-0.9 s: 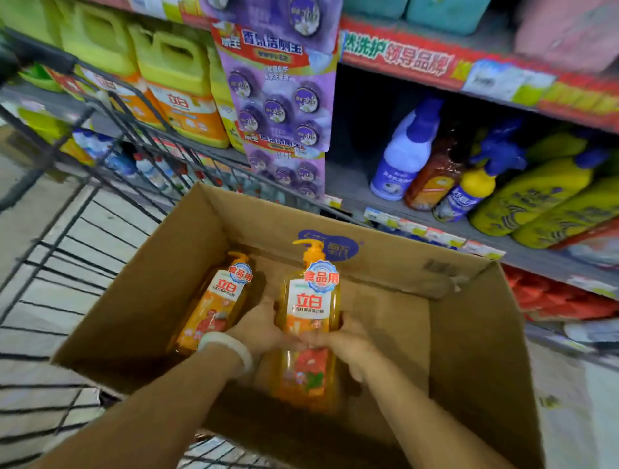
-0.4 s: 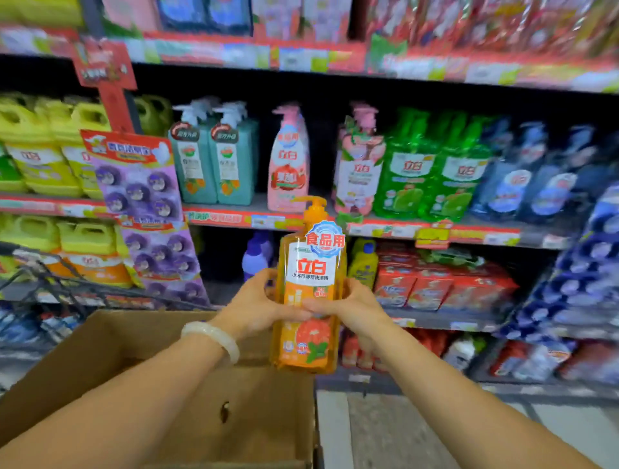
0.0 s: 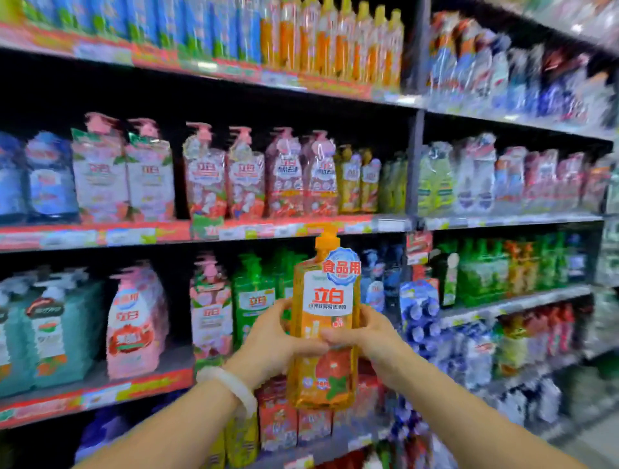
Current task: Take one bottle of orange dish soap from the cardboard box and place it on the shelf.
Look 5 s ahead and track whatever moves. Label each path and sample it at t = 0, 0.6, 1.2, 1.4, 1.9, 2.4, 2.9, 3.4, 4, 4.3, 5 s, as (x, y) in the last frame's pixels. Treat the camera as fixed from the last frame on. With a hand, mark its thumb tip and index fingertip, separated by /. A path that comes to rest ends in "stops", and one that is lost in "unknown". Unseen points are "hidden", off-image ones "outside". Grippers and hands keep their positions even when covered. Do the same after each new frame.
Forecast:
orange dish soap pump bottle: (325, 327) (380, 192) (379, 178) stops
left hand: (336, 355)/(309, 308) (385, 207)/(369, 187) (383, 188)/(374, 175) (386, 192)/(376, 181) (387, 202)/(368, 182) (385, 203)/(370, 189) (345, 206)/(338, 192) (135, 398)/(83, 363) outside outside outside
right hand: (321, 344)/(326, 317) (378, 200)/(381, 190) (378, 183)/(379, 174) (381, 188)/(382, 181) (382, 184)/(387, 178) (381, 186)/(392, 180) (345, 202)/(345, 183) (171, 380)/(159, 339) outside outside outside

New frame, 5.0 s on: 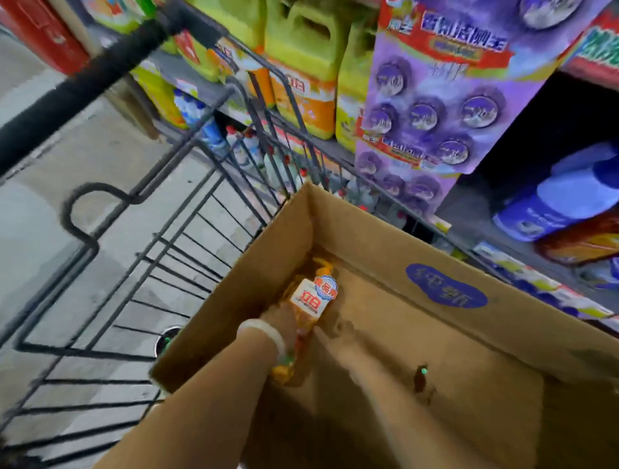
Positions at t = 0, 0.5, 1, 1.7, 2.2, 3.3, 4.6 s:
orange dish soap pump bottle: (304, 319) (327, 343) (379, 360) hidden hidden hidden hidden
left hand: (296, 337)/(289, 303) (330, 354)/(306, 316) (401, 403)/(371, 346) unknown
right hand: (314, 327)/(332, 315) (316, 335)/(325, 332) (372, 364)/(386, 343) unknown

